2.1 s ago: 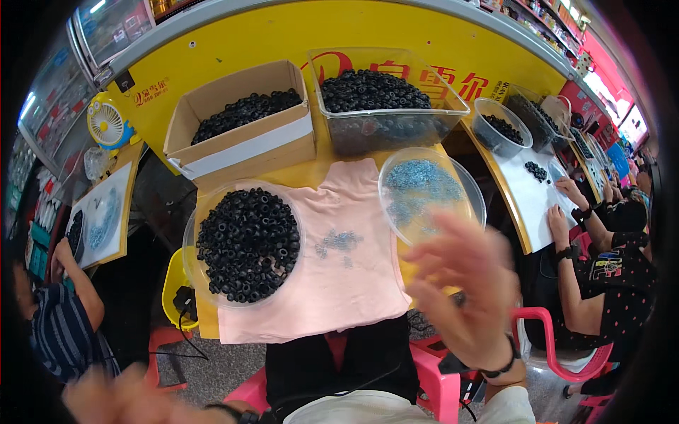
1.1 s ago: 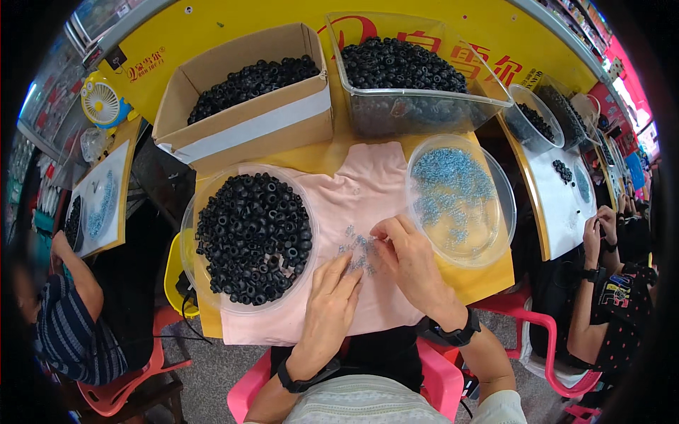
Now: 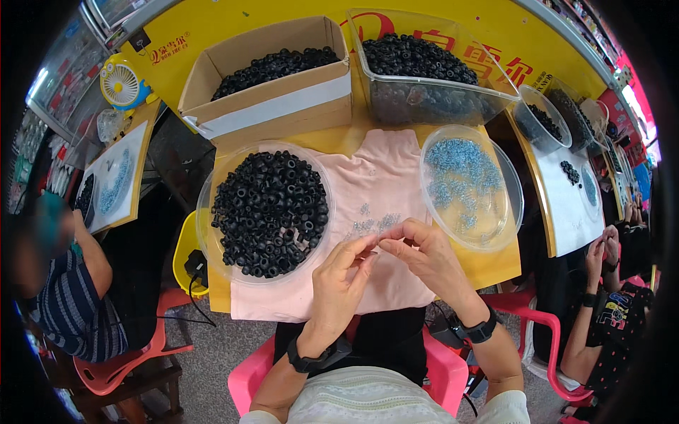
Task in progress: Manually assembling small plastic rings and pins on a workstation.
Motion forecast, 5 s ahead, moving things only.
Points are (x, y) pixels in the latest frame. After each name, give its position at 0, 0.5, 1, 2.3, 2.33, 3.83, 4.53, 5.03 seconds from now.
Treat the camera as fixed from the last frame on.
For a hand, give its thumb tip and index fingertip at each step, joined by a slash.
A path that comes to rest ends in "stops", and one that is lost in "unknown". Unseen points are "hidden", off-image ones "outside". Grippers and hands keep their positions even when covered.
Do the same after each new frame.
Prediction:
black plastic ring cap: hidden hidden hidden (285, 241) (285, 241) (380, 299) (329, 319) (334, 317)
tiny bluish metal pin: (378, 243) (382, 269) (386, 265) hidden hidden hidden (331, 320) (336, 317)
left hand: (372, 258)/(372, 239) (374, 278)/(375, 268) (277, 250)/(274, 237) (295, 240)/(291, 228) (296, 239)/(292, 227) (376, 311)/(377, 292) (323, 327)/(324, 311) (330, 322)/(333, 308)
right hand: (386, 244)/(385, 242) (389, 273)/(388, 267) (391, 269)/(393, 266) (389, 269)/(391, 264) (389, 269)/(391, 264) (391, 309)/(391, 291) (311, 245)/(304, 239) (339, 264)/(340, 255)

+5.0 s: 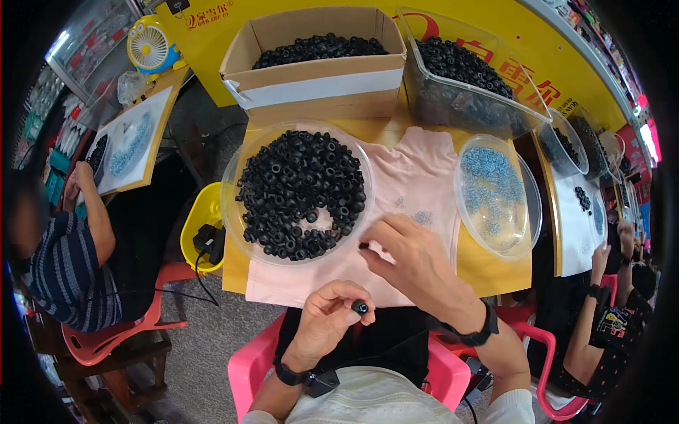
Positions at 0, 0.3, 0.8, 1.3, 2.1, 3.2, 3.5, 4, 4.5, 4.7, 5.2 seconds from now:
black plastic ring cap: (360, 307) (372, 304) (368, 303) (379, 296) (398, 295) (398, 291) (398, 291) (405, 292) (413, 294) stops
small black plastic plug: (364, 246) (402, 272) (398, 272) (400, 272) (410, 296) (410, 285) (407, 286) (414, 284) (417, 286) (417, 288) hidden
tiny bluish metal pin: (362, 307) (374, 304) (370, 303) (382, 295) hidden hidden hidden hidden hidden hidden hidden
left hand: (355, 312)/(360, 298) (366, 313)/(372, 295) (362, 309)/(366, 292) (370, 301)/(376, 287) (391, 304)/(394, 286) (389, 300)/(395, 284) (389, 298)/(394, 285) (392, 296)/(400, 287) (396, 297)/(403, 291) (400, 298)/(406, 296) (400, 292)/(405, 286)
right hand: (370, 253)/(373, 244) (409, 279)/(409, 270) (406, 278)/(407, 267) (408, 280)/(408, 269) (415, 300)/(415, 288) (416, 290)/(412, 278) (411, 293)/(410, 280) (419, 290)/(417, 281) (413, 304)/(424, 282) (414, 305)/(423, 284) (411, 301)/(418, 283)

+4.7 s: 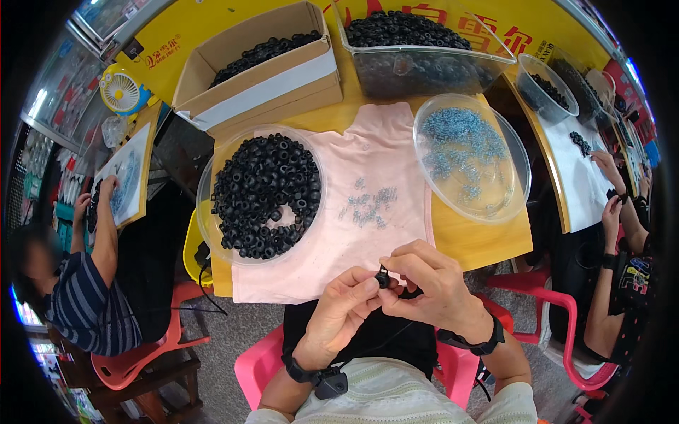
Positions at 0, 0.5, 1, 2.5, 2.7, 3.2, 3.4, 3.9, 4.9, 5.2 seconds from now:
black plastic ring cap: hidden hidden hidden hidden hidden (372, 257) (366, 264) (365, 283) (370, 290) (368, 290)
tiny bluish metal pin: hidden hidden hidden hidden (384, 221) (387, 231) (385, 258) (378, 280) hidden hidden
left hand: (370, 283)/(377, 280) (370, 277)/(376, 270) (368, 273)/(375, 265) (302, 218)/(298, 203) (296, 218)/(289, 208) (367, 268)/(366, 252) (359, 274)/(364, 254) (358, 289)/(364, 265) (364, 301)/(369, 275) (361, 300)/(363, 278)
right hand: (386, 288)/(388, 265) (385, 284)/(384, 265) (373, 287)/(374, 250) (403, 185)/(405, 178) (392, 232)/(394, 223) (395, 234)/(396, 228) (393, 259)/(395, 252) (391, 287)/(390, 272) (383, 298)/(386, 280) (372, 287)/(376, 277)

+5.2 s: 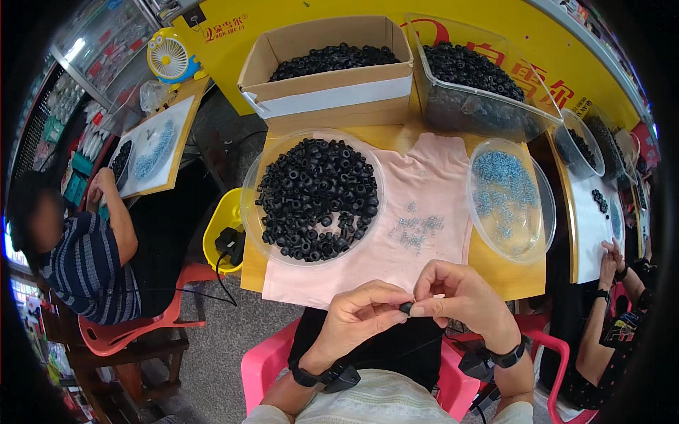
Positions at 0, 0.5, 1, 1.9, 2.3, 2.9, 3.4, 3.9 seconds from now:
black plastic ring cap: (406, 307) (373, 296) (380, 296) (371, 282) (380, 283) (422, 295) (425, 298) (421, 294)
small black plastic plug: hidden hidden (344, 229) (425, 255) (430, 259) (441, 288) (436, 292) (430, 288)
tiny bluish metal pin: hidden (375, 297) (382, 296) (373, 283) (382, 283) hidden hidden hidden
left hand: (398, 316)/(405, 296) (368, 300)/(374, 286) (373, 301)/(379, 286) (365, 288)/(370, 272) (372, 287)/(378, 273) (414, 303)/(420, 285) (417, 308)/(421, 289) (416, 301)/(419, 286)
right hand: (414, 306)/(418, 296) (357, 238)/(353, 233) (354, 235)/(350, 225) (439, 267)/(439, 256) (432, 264)/(432, 256) (449, 289)/(439, 277) (443, 294)/(436, 282) (436, 293)/(432, 283)

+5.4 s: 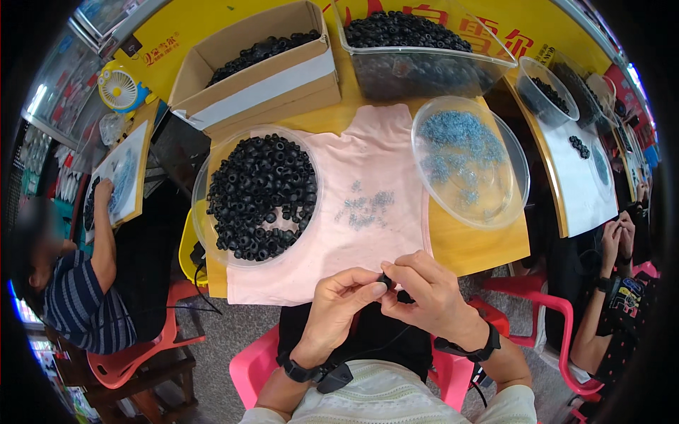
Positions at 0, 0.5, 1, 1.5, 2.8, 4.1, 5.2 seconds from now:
left hand: (377, 287)/(384, 279) (375, 273)/(384, 267) (379, 277)/(386, 272) (378, 273)/(384, 271) (379, 274)/(390, 277) (288, 243)/(285, 228) (317, 261)/(325, 238)
right hand: (390, 288)/(387, 267) (392, 284)/(393, 264) (392, 288)/(393, 268) (386, 287)/(391, 255) (381, 282)/(398, 276) (410, 66)/(409, 51) (379, 231)/(373, 215)

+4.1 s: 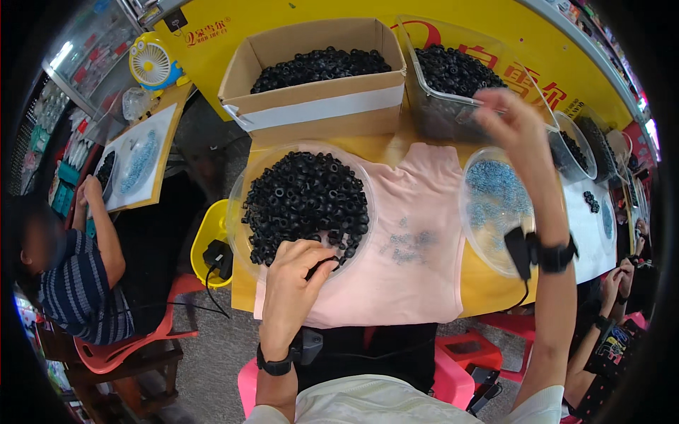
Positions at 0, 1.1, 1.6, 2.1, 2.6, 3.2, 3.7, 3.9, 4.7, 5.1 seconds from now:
black plastic ring cap: hidden (378, 284) (405, 309) (410, 312) (408, 314) (402, 313) (368, 313) (361, 334) (373, 344) (385, 314)
small black plastic plug: hidden hidden hidden hidden hidden hidden hidden hidden (349, 260) (406, 297)
tiny bluish metal pin: hidden (418, 257) (424, 308) (422, 312) (421, 310) (394, 323) (372, 332) (363, 335) (375, 344) (387, 314)
left hand: (331, 266)/(331, 251) (367, 291)/(378, 270) (401, 320)/(407, 294) (403, 322)/(406, 295) (403, 324)/(409, 306) (395, 321)/(398, 302) (359, 312)/(369, 298) (353, 333)/(363, 322) (367, 351)/(374, 338) (380, 321)/(385, 307)
right hand: (478, 117)/(478, 101) (428, 269)/(425, 254) (434, 310)/(430, 299) (426, 316)/(426, 305) (429, 312)/(432, 304) (412, 323)/(413, 311) (373, 311)/(366, 291) (344, 260)/(350, 255) (359, 264)/(361, 258) (412, 306)/(413, 293)

